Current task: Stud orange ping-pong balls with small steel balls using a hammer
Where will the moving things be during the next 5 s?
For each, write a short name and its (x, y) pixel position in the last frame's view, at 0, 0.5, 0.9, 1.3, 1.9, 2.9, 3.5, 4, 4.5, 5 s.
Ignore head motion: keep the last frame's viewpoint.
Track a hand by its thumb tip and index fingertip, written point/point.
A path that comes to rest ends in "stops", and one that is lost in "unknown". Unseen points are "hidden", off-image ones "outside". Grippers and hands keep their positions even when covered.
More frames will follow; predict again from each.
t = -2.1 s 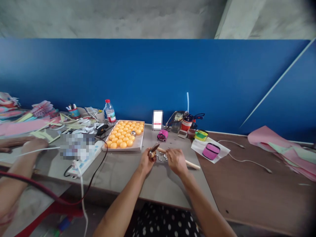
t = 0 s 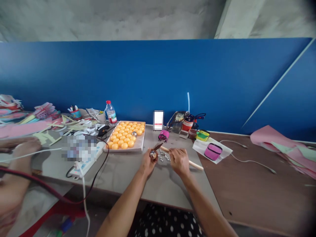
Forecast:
wooden-handled hammer: (178, 157) (179, 156) (178, 158) (179, 157) (179, 155) (178, 158) (180, 157) (186, 153) (199, 160) (199, 165)
right hand: (171, 152)/(168, 152) (172, 151)/(169, 151) (170, 152)/(168, 152) (169, 152)/(167, 152) (172, 151)/(169, 150) (168, 152)/(166, 152) (171, 151)/(168, 150) (177, 147)/(175, 146) (187, 150)/(186, 149) (173, 152)/(173, 150)

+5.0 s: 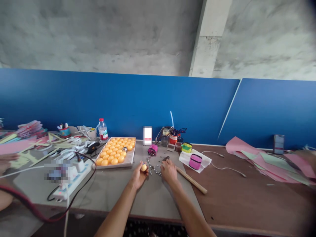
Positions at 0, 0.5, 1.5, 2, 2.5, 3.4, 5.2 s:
left hand: (143, 162)/(146, 163) (147, 162)/(148, 163) (151, 170)/(150, 164) stops
right hand: (162, 166)/(162, 164) (158, 171)/(159, 168) (162, 166)/(160, 166) (157, 168)/(157, 168) (155, 169)/(156, 168) (158, 172)/(159, 171) (156, 174)/(156, 174)

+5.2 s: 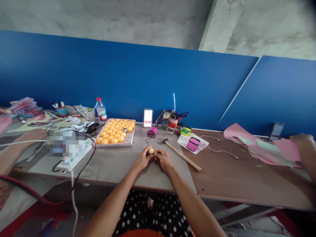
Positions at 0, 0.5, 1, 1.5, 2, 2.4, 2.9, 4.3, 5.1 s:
orange ping-pong ball: hidden hidden (151, 151) (148, 149) (149, 149) (147, 148) (139, 144) (145, 146) (149, 149)
pile of small steel balls: (154, 150) (154, 150) (154, 150) (154, 150) (156, 151) (152, 150) (148, 147) (155, 154) (155, 154)
right hand: (154, 154)/(154, 154) (154, 154)/(154, 153) (154, 152)/(155, 152) (159, 151)/(157, 147) (159, 151)/(163, 146) (152, 150)/(157, 144) (145, 150)/(150, 140) (161, 148)/(157, 148) (159, 152)/(158, 152)

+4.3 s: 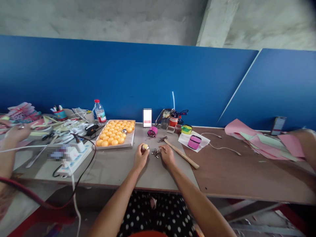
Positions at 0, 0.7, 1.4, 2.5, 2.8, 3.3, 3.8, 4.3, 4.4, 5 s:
orange ping-pong ball: (145, 147) (150, 150) (150, 150) stops
left hand: (148, 150)/(145, 144) (151, 154)/(150, 146) (152, 155)/(151, 147) stops
right hand: (161, 148)/(158, 148) (160, 151)/(158, 152) (162, 149)/(161, 151) (159, 151)/(159, 150) (158, 152)/(159, 151) (157, 154)/(157, 153) stops

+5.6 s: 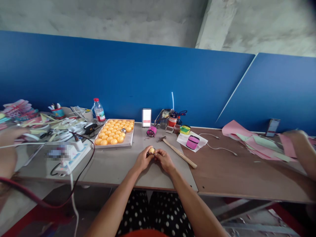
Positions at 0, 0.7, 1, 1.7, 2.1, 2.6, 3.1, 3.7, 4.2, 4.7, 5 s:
right hand: (155, 154)/(155, 154) (154, 154)/(155, 154) (154, 154)/(155, 154) (161, 155)/(159, 151) (161, 151)/(158, 151) (156, 152)/(155, 152) (155, 153)/(155, 154) (155, 154)/(155, 154) (155, 153)/(157, 152) (164, 152)/(162, 149) (162, 153)/(158, 151)

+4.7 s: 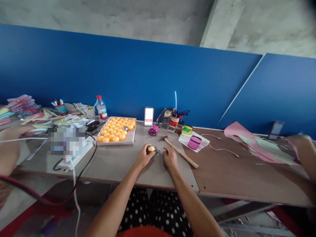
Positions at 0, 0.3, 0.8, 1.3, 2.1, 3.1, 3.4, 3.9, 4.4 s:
wooden-handled hammer: (180, 151) (180, 151) (180, 151) (180, 151) (180, 151) (180, 151) (179, 152) (178, 147) (170, 149)
orange ping-pong ball: (151, 149) (151, 150) (152, 149) (152, 149) (153, 150) (146, 147) stops
left hand: (154, 152)/(151, 146) (153, 153)/(153, 147) (154, 153)/(152, 146) (153, 152)/(151, 145) (154, 154)/(153, 148) (149, 150)/(147, 141) (150, 149)/(147, 142) (150, 147)/(148, 144) (149, 146)/(147, 144)
right hand: (166, 151)/(163, 148) (163, 152)/(159, 150) (163, 149)/(162, 150) (158, 152)/(158, 151) (157, 153)/(157, 153) unknown

